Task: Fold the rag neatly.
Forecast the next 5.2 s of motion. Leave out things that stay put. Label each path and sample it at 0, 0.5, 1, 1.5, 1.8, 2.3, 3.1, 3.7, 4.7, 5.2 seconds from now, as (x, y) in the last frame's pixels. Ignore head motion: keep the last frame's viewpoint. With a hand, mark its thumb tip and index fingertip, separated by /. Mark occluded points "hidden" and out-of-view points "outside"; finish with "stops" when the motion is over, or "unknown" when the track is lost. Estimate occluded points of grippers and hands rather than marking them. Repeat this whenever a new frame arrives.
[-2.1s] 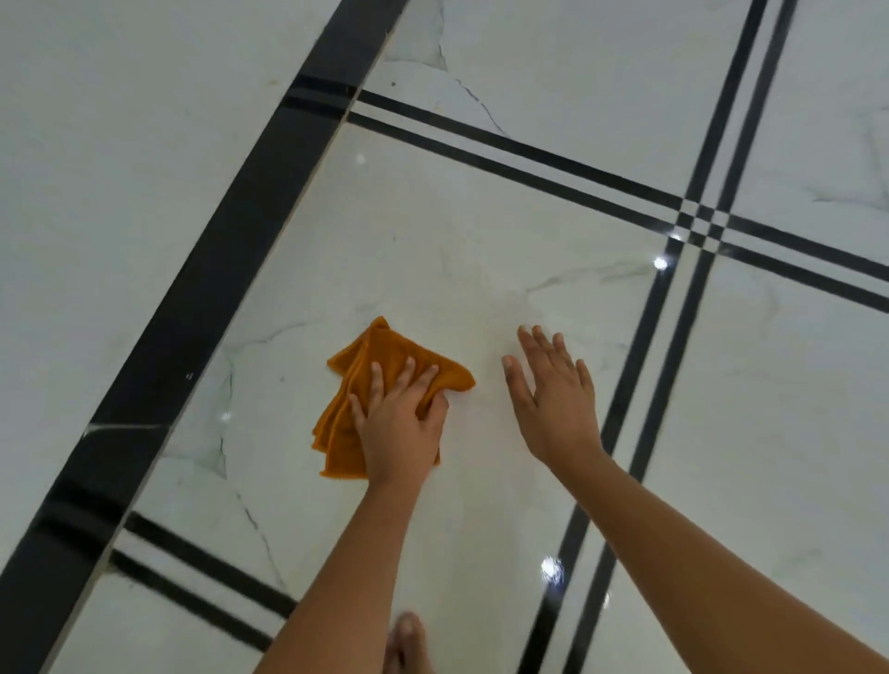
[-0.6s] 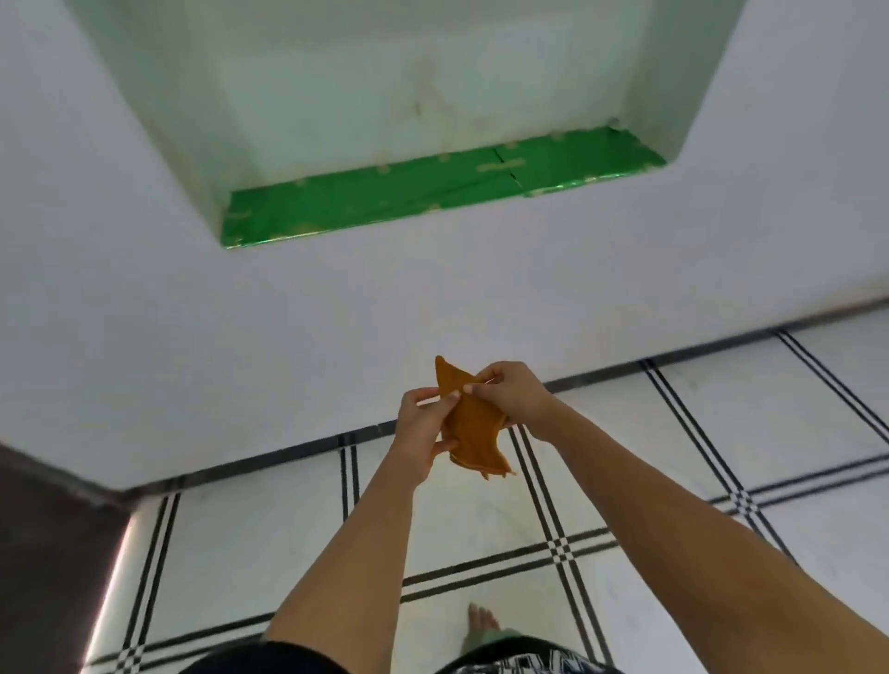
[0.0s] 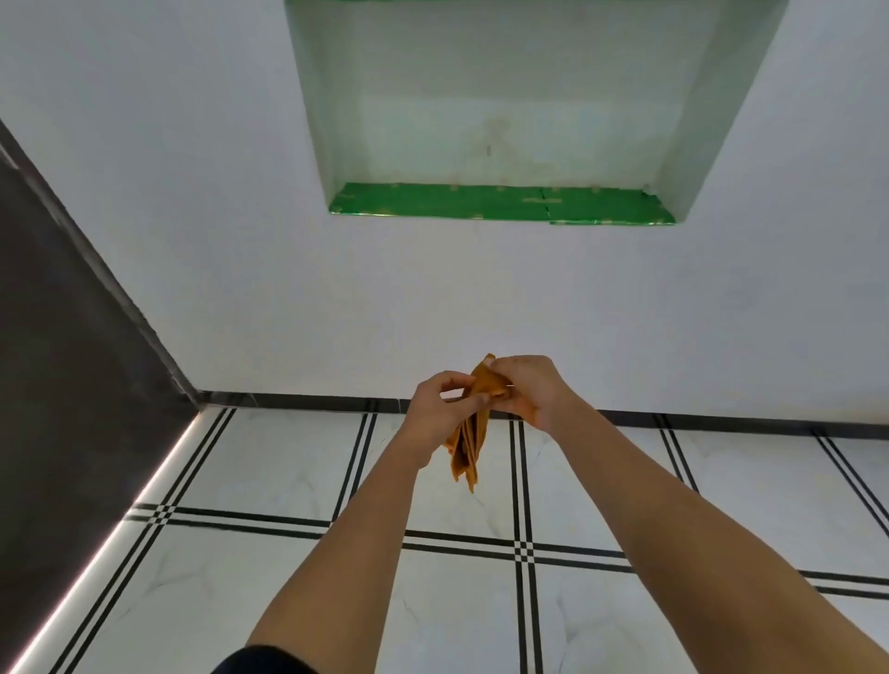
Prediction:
orange rag: (474, 421) (601, 465) (653, 520) (587, 476) (584, 517) (581, 508) (577, 441) (635, 417) (554, 389) (594, 422)
left hand: (489, 392)/(477, 381) (587, 396)/(590, 404) (571, 442)/(577, 429) (532, 418)/(549, 416) (519, 451)/(561, 449) (555, 402)/(549, 334) (612, 296)/(601, 288) (597, 269)/(590, 268) (568, 236)/(565, 232) (522, 256)/(515, 232)
right hand: (485, 365)/(483, 373) (603, 388)/(599, 404) (654, 441)/(648, 430) (620, 384)/(622, 372) (600, 380)/(593, 379) (576, 377)/(569, 341) (608, 331)/(593, 320) (659, 260)/(630, 289) (620, 355)/(631, 371) (673, 274)/(648, 260)

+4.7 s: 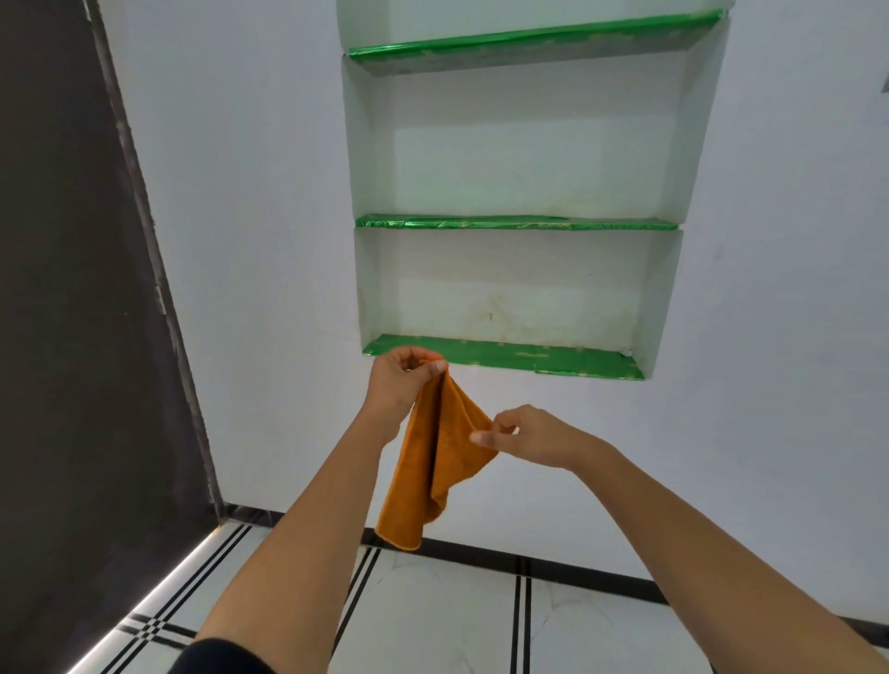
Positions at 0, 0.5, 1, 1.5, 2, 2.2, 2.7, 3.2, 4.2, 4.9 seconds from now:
orange rag: (432, 452) (466, 485) (476, 455) (477, 475) (472, 449) (462, 454) (452, 447) (447, 428) (442, 434) (443, 436)
left hand: (443, 361)/(440, 358) (421, 371)/(423, 359) (468, 347)/(478, 348) (398, 373)/(400, 383) (438, 413)/(429, 400) (423, 404)/(423, 387) (412, 404)/(419, 385) (411, 381)/(415, 387) (417, 450)/(413, 392) (450, 402)/(442, 384)
right hand: (470, 432)/(491, 450) (512, 388)/(504, 381) (503, 425)/(502, 423) (471, 413)/(472, 387) (470, 426)/(474, 378) (483, 427)/(489, 404) (490, 419)/(501, 387) (490, 392)/(495, 397) (480, 423)/(479, 372) (450, 430)/(463, 391)

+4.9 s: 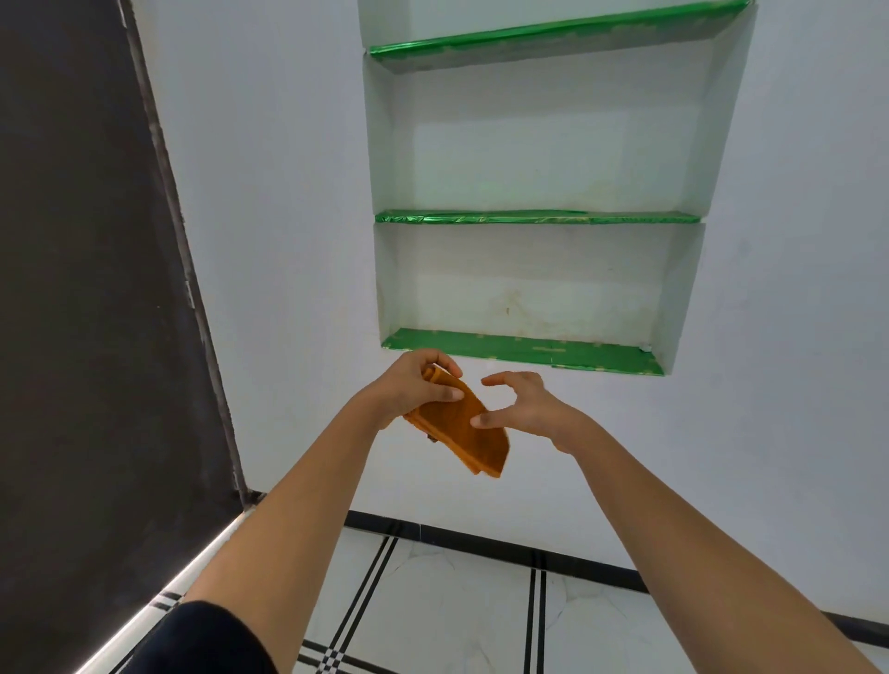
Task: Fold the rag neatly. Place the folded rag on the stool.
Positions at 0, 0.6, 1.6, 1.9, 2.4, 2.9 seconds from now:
orange rag: (461, 422) (479, 422) (551, 486) (740, 549) outside hidden
left hand: (468, 389)/(460, 372) (446, 387)/(434, 390) (488, 434)/(495, 443) (654, 469)/(655, 480) outside unknown
right hand: (468, 417)/(480, 380) (468, 401)/(472, 393) (542, 466)/(566, 461) (734, 524)/(761, 522) outside unknown

